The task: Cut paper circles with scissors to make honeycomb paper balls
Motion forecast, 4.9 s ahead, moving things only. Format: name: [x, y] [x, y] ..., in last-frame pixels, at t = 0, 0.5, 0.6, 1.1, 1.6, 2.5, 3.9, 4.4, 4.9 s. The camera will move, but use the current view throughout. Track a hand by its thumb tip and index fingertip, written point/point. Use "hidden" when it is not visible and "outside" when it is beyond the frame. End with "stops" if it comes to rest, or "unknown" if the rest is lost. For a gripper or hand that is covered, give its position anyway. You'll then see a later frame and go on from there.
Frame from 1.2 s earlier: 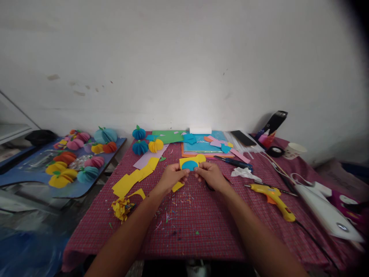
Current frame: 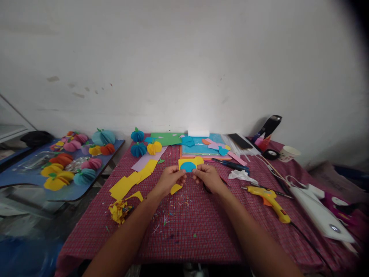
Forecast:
folded yellow paper with blue semicircle template: [187, 165] [188, 165] [187, 165] [187, 165] [188, 165] [185, 167] [179, 163] stops
black-handled scissors: hidden hidden hidden hidden hidden hidden [206, 177] [204, 176] [198, 174]
left hand: [187, 171]/[185, 174] [186, 169]/[184, 174] [186, 169]/[184, 174] [186, 168]/[184, 174] [186, 169]/[184, 174] [188, 172]/[186, 173] [183, 167]/[181, 166] stops
right hand: [193, 170]/[196, 175] [193, 170]/[196, 175] [193, 170]/[196, 175] [192, 170]/[196, 176] [192, 170]/[195, 176] [190, 172]/[193, 178] [210, 178]/[213, 176] [208, 183]/[209, 175] unknown

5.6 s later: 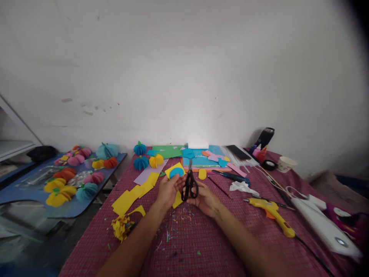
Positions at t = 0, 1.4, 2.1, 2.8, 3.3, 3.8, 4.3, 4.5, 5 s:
black-handled scissors: [190, 182] [192, 188] [188, 195] stops
right hand: [192, 190]/[188, 184] [191, 194]/[190, 193] [184, 202]/[184, 195] [185, 201]/[184, 196] [185, 200]/[184, 197] [185, 200]/[184, 198] [185, 200]/[185, 198] [186, 200]/[185, 196] [188, 198]/[186, 194]

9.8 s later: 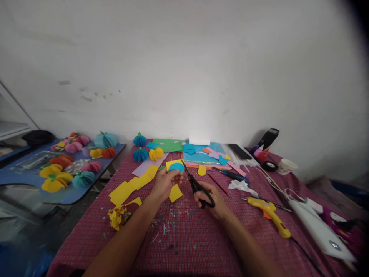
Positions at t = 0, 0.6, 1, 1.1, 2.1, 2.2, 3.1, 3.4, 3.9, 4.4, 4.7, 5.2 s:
folded yellow paper with blue semicircle template: [176, 167] [176, 167] [177, 168] [177, 168] [177, 168] [177, 169] [179, 171] stops
left hand: [180, 170]/[179, 170] [180, 171]/[180, 171] [180, 170]/[179, 170] [180, 171]/[180, 171] [180, 171]/[180, 172] [180, 171]/[180, 172] [183, 174]/[182, 174] stops
right hand: [196, 193]/[193, 187] [197, 194]/[193, 188] [199, 194]/[195, 189] [199, 194]/[196, 190] [201, 190]/[197, 189] [201, 190]/[198, 189] [205, 193]/[202, 193] stops

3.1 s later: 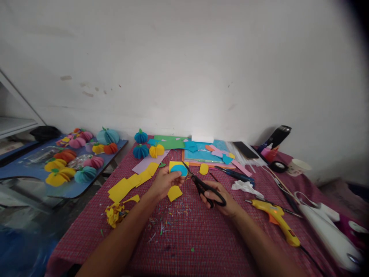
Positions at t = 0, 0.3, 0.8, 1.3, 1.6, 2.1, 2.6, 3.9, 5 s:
folded yellow paper with blue semicircle template: [179, 169] [179, 169] [179, 170] [179, 170] [180, 172] [180, 172] [180, 173] [181, 176] [182, 179]
left hand: [182, 173]/[182, 173] [182, 173]/[182, 173] [183, 173]/[182, 173] [182, 174]/[182, 174] [183, 176]/[183, 175] [183, 175]/[183, 175] [183, 176]/[183, 177] [184, 181]/[183, 181] [185, 184]/[184, 183]

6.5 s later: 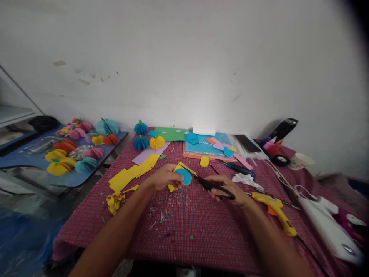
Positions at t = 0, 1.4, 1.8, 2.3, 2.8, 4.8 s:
folded yellow paper with blue semicircle template: [183, 174] [183, 176] [183, 176] [183, 177] [183, 180] [178, 164]
left hand: [185, 179]/[185, 179] [186, 181]/[185, 180] [185, 182]/[185, 180] [185, 183]/[186, 182] [184, 185]/[186, 182] [180, 168]/[179, 166]

